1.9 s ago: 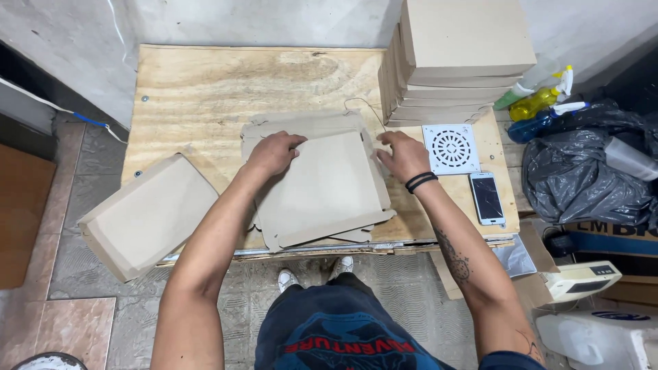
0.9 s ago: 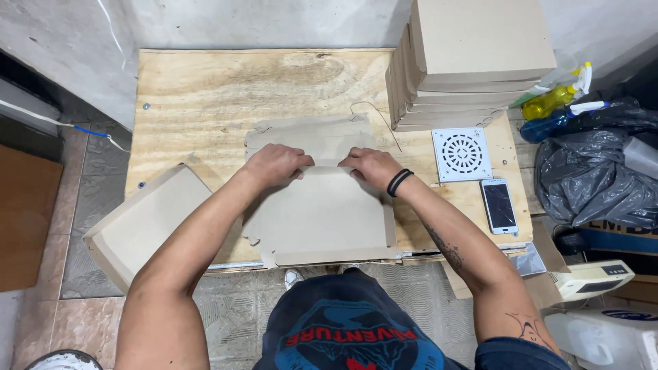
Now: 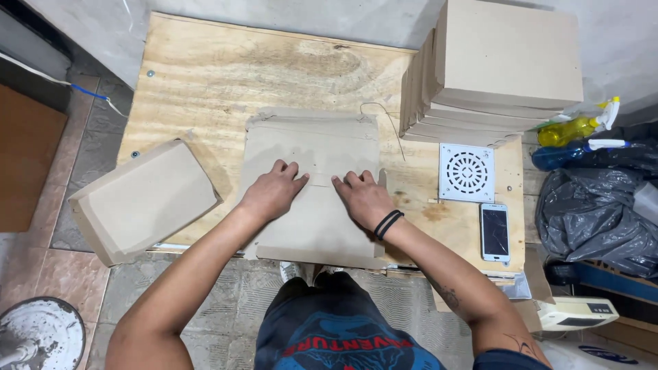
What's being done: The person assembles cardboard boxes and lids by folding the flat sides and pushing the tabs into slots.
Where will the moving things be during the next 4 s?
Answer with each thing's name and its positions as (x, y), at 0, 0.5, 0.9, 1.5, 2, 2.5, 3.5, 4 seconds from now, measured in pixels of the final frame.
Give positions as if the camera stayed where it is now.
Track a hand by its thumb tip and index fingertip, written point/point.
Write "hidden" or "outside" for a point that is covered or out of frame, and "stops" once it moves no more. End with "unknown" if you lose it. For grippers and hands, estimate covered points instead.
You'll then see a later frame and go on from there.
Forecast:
left hand: (290, 187)/(304, 180) (302, 184)/(318, 173) (301, 185)/(318, 174) (306, 186)/(319, 175) (288, 183)/(304, 176) (268, 174)/(270, 171) (314, 198)/(320, 173) (297, 198)/(287, 171)
right hand: (352, 194)/(335, 181) (343, 191)/(329, 176) (355, 195)/(350, 178) (334, 193)/(332, 176) (333, 193)/(326, 177) (332, 192)/(327, 174) (353, 196)/(359, 180) (360, 194)/(369, 181)

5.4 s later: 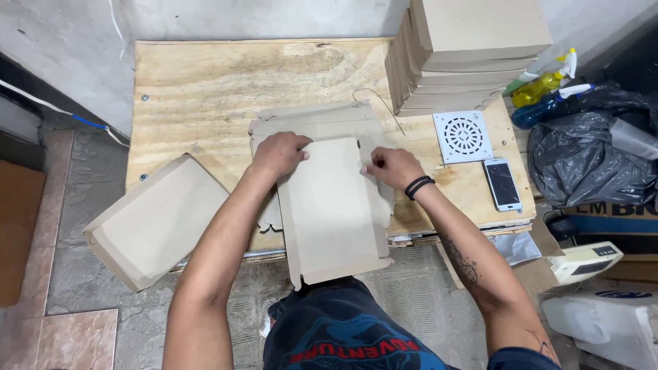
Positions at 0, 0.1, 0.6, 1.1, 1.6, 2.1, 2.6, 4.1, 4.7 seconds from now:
cardboard box blank with side flaps: (331, 210) (333, 211) (327, 222) (327, 225) (326, 226) (326, 232) stops
left hand: (305, 155)/(308, 144) (310, 156)/(314, 146) (300, 166)/(318, 156) (284, 165)/(308, 156) (288, 168)/(308, 157) (294, 173)/(301, 174) (291, 186)/(307, 176) (323, 187)/(321, 171) (317, 191)/(311, 172)
right hand: (366, 169)/(374, 165) (368, 158)/(368, 141) (353, 166)/(338, 153) (352, 168)/(338, 156) (352, 167)/(337, 157) (353, 171)/(338, 170) (348, 187)/(331, 174) (338, 185)/(331, 172) (349, 188)/(346, 171)

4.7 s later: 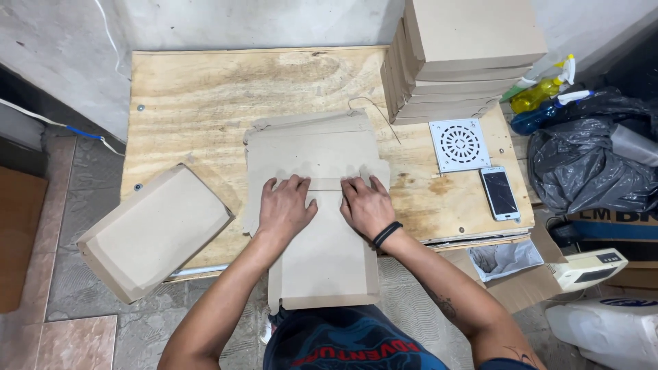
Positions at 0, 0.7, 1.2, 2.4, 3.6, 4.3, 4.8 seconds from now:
cardboard box blank with side flaps: (324, 244) (324, 244) (323, 237) (329, 234) (300, 218) (291, 212) (293, 215)
left hand: (312, 202)/(307, 182) (315, 192)/(293, 182) (324, 173)/(321, 166) (338, 172)/(343, 173) (272, 182)/(265, 171) (321, 169)/(329, 159) (325, 169)/(334, 173)
right hand: (345, 198)/(342, 181) (351, 190)/(349, 163) (364, 180)/(366, 165) (362, 169)/(354, 163) (344, 170)/(345, 165) (348, 173)/(347, 163) (351, 167)/(346, 162)

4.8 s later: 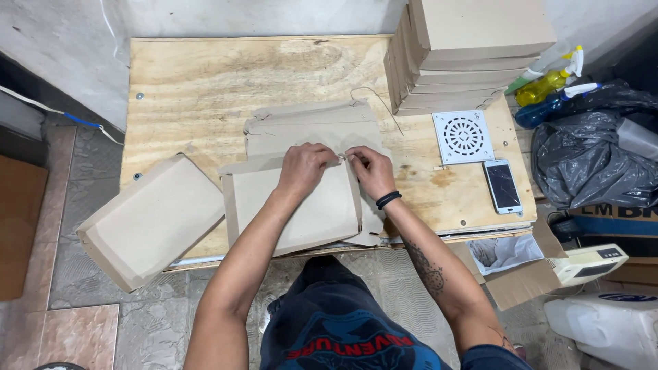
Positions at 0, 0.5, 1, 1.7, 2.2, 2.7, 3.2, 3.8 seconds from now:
cardboard box blank with side flaps: (293, 205) (293, 204) (293, 205) (297, 197) (296, 201) (311, 216) (312, 220) (312, 222)
left hand: (326, 159)/(335, 162) (324, 161)/(331, 162) (327, 159)/(331, 156) (265, 146)/(266, 134) (276, 145)/(281, 135) (315, 157)/(324, 149) (315, 160)/(322, 164) (314, 159)/(318, 161)
right hand: (352, 157)/(346, 151) (349, 160)/(343, 157) (335, 159)/(333, 151) (353, 189)/(348, 176) (390, 172)/(393, 158) (341, 157)/(340, 144) (342, 155)/(335, 150) (337, 160)/(331, 158)

